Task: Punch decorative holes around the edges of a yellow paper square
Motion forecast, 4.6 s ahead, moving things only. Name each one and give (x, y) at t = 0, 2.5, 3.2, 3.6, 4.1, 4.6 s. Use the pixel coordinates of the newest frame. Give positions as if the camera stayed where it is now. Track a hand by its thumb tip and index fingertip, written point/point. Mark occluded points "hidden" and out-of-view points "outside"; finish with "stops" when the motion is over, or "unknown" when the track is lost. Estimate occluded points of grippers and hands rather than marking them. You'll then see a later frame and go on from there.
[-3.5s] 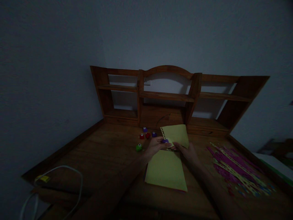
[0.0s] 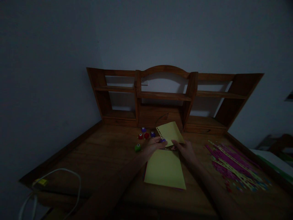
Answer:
yellow paper square with perforated edge: (170, 133) (175, 130) (174, 132) (175, 132) (181, 128) (181, 128)
purple craft punch: (163, 141) hidden (151, 134) (153, 133) (162, 145) (163, 145)
left hand: (167, 143)/(168, 140) (159, 134)/(159, 136) (149, 129)/(151, 132) (158, 133)/(156, 131) (164, 148)/(166, 143) (163, 147)/(167, 143)
right hand: (174, 141)/(173, 147) (180, 136)/(181, 142) (181, 136)/(179, 138) (182, 136)/(182, 140) (185, 135)/(186, 141) (183, 135)/(185, 140)

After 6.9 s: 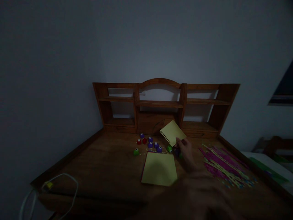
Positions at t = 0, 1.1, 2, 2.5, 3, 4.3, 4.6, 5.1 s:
red craft punch: (139, 142) hidden (139, 140) (139, 139) (150, 136) (157, 140) stops
right hand: (177, 138)/(178, 144) (177, 140)/(177, 145) (177, 140)/(177, 144) (177, 140)/(177, 144) (177, 140)/(176, 144) (176, 140)/(175, 145) (177, 140)/(176, 144) (175, 141)/(171, 145)

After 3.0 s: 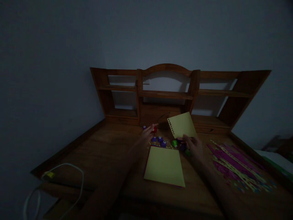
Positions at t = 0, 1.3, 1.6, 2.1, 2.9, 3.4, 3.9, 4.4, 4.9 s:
yellow paper square with perforated edge: (182, 125) (180, 127) (183, 126) (182, 127) (178, 128) (177, 131) (177, 132) stops
red craft punch: (154, 130) (162, 135) (161, 134) (163, 135) (165, 137) (167, 141) stops
left hand: (155, 128)/(158, 125) (165, 139)/(162, 134) (163, 135)/(163, 132) (165, 138)/(165, 134) (167, 140)/(167, 135) (170, 145)/(170, 139) stops
right hand: (185, 135)/(183, 140) (183, 136)/(182, 141) (185, 135)/(183, 139) (182, 137)/(178, 140) (180, 139)/(175, 141) (178, 140)/(176, 141) (177, 141)/(175, 143) stops

